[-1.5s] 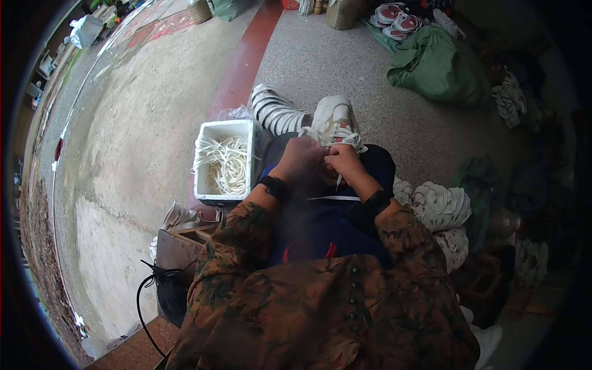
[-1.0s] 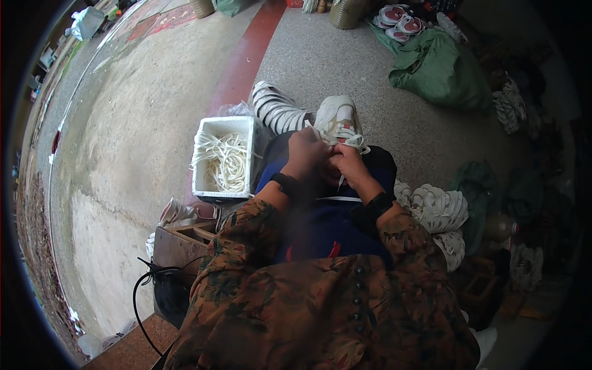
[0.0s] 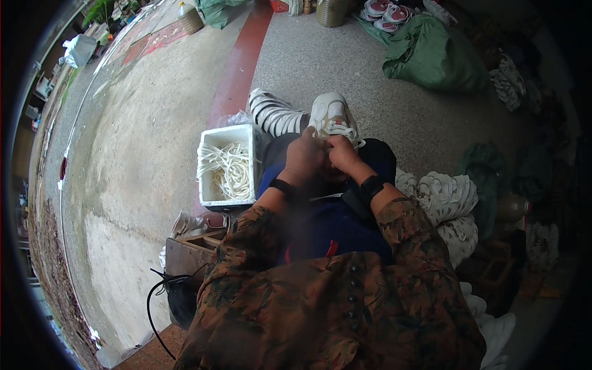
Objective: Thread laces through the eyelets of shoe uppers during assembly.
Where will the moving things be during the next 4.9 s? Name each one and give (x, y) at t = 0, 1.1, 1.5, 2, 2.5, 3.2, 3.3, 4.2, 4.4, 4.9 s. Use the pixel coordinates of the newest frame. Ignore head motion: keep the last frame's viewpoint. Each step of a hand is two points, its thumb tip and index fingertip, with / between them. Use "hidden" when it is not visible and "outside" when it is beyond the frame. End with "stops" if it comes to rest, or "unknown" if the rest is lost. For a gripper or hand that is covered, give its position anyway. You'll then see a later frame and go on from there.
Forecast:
laced white and pink shoe upper: (331, 122) (356, 130) (349, 130) (406, 120) (335, 129) hidden hidden hidden hidden hidden
white and pink shoe upper: hidden (323, 133) (320, 123) (322, 116) (299, 107) (334, 116) (331, 119) (334, 136) stops
left hand: (320, 148)/(313, 131) (302, 135)/(296, 123) (327, 156)/(325, 142) (312, 143)/(308, 135) (298, 141)/(295, 137) (345, 142)/(344, 119) (345, 147)/(341, 123) (255, 167)/(245, 157) (260, 163)/(250, 158) (263, 124)/(266, 124)
right hand: (328, 150)/(325, 149) (361, 161)/(360, 146) (355, 161)/(356, 146) (405, 138)/(410, 125) (331, 164)/(331, 162) (346, 144)/(354, 128) (345, 150)/(354, 135) (383, 148)/(387, 141) (383, 148)/(386, 140) (358, 181)/(357, 169)

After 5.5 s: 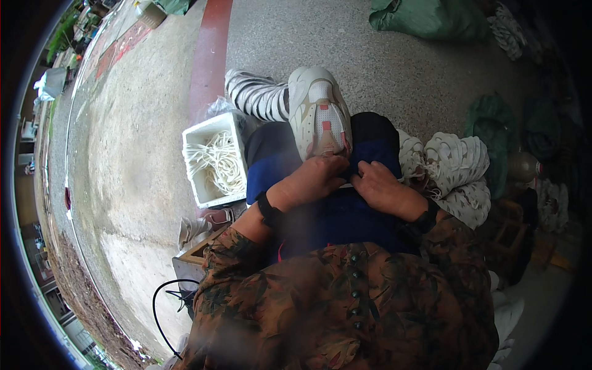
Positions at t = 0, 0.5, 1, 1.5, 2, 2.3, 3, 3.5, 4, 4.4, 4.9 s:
white and pink shoe upper: (321, 116) (321, 116) (321, 116) (321, 122) (316, 121) (319, 123) stops
flat white shoelace: (347, 185) (347, 137) (312, 137) (322, 110) (309, 118) (313, 112) (316, 108) (318, 104) (328, 107) stops
left hand: (342, 182)/(347, 167) (279, 134)/(285, 143) (259, 131)/(249, 118) (314, 119)/(314, 118) (309, 118)/(306, 120) (311, 117)/(310, 119) (303, 110)/(300, 113) (302, 109)/(297, 109) (317, 112)/(320, 110) (308, 114)/(302, 113) (316, 116)/(317, 113)
right hand: (361, 184)/(358, 182) (378, 143)/(382, 148) (349, 138)/(354, 139) (327, 109)/(335, 107) (318, 110)/(322, 107) (320, 110)/(330, 105) (317, 111)/(327, 106) (318, 112)/(327, 106) (327, 114)/(332, 107) stops

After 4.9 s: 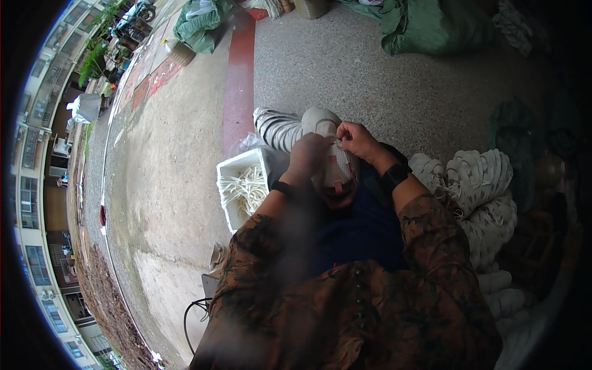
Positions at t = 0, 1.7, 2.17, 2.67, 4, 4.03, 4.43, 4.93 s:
white and pink shoe upper: (334, 159) (331, 156) (337, 155) (337, 155) (332, 154) (331, 154) (334, 150) (332, 147)
flat white shoelace: (335, 142) (330, 141) (338, 140) (335, 141) (312, 153) stops
left hand: (328, 150)/(329, 147) (311, 146)/(309, 144) (215, 169)/(213, 172) (171, 199)/(175, 205) (337, 167)/(337, 159) (336, 167)/(336, 159) (339, 169)/(342, 156) (344, 172)/(341, 158)
right hand: (340, 145)/(340, 139) (343, 141)/(345, 140) (530, 141)/(531, 144) (477, 152)/(480, 155) (337, 138)/(344, 139) (337, 138)/(344, 139) (340, 135)/(346, 137) (344, 149)/(344, 139)

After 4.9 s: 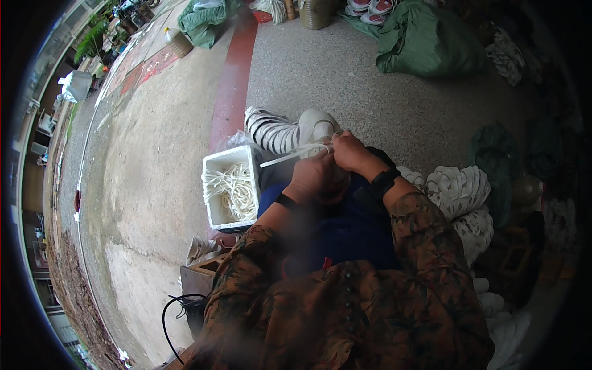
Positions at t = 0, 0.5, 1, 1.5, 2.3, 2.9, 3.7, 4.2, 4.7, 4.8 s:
flat white shoelace: (308, 150) (310, 149) (313, 147) (326, 147) (309, 155) (312, 145) (324, 143) (322, 142) (317, 147) (319, 148)
left hand: (336, 171)/(334, 157) (333, 173)/(331, 158) (333, 162)/(330, 152) (336, 185)/(331, 183) (291, 178)/(291, 177) (303, 159)/(305, 164) (316, 141)/(312, 146) (317, 147)/(312, 146) (314, 149)/(311, 150) (315, 151)/(313, 151)
right hand: (336, 151)/(336, 142) (336, 144)/(336, 142) (340, 149)/(336, 145) (343, 146)/(343, 145) (316, 152)/(319, 153) (328, 155)/(323, 145) (327, 154)/(323, 143) (326, 147)/(322, 142) (320, 152)/(322, 149) (320, 153)/(323, 149)

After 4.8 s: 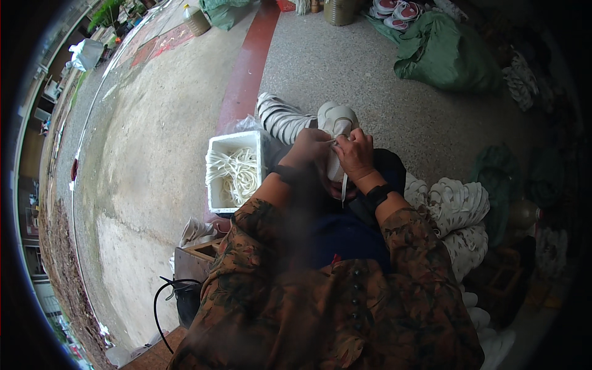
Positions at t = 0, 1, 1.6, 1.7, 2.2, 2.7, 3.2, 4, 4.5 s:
flat white shoelace: (335, 142) (335, 142) (331, 141) (332, 140) (332, 140) (334, 141) (344, 184) (339, 139) (377, 151)
left hand: (331, 145)/(328, 144) (329, 141)/(327, 141) (330, 138)/(327, 138) (330, 137)/(327, 138) (328, 138)/(323, 138) (329, 137)/(324, 138) (333, 143)/(328, 144) (327, 142)/(323, 137) (342, 165)/(342, 153)
right hand: (335, 148)/(339, 144) (342, 147)/(339, 145) (333, 145)/(337, 141) (334, 145)/(338, 141) (337, 144)/(338, 140) (338, 143)/(339, 141) (339, 145)/(340, 141) (345, 164)/(347, 162) (427, 158)/(421, 155)

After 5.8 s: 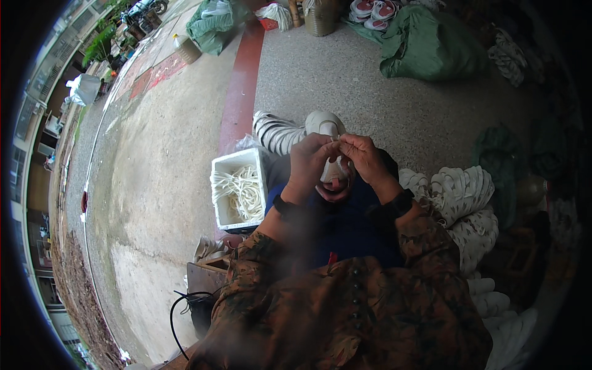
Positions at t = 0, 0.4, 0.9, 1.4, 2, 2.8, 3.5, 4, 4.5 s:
flat white shoelace: (335, 140) (338, 140) (338, 144) (363, 147) (424, 156) (426, 145) (423, 142) (371, 136) (322, 173)
left hand: (334, 144)/(334, 144) (332, 148)/(332, 147) (343, 180)/(347, 168) (339, 179)/(339, 163) (311, 138)/(310, 135) (314, 138)/(317, 140) (312, 136)/(315, 136) (352, 173)/(351, 168) (352, 183)/(348, 179)
right hand: (339, 144)/(333, 148) (336, 152)/(331, 159) (350, 135)/(352, 146) unknown

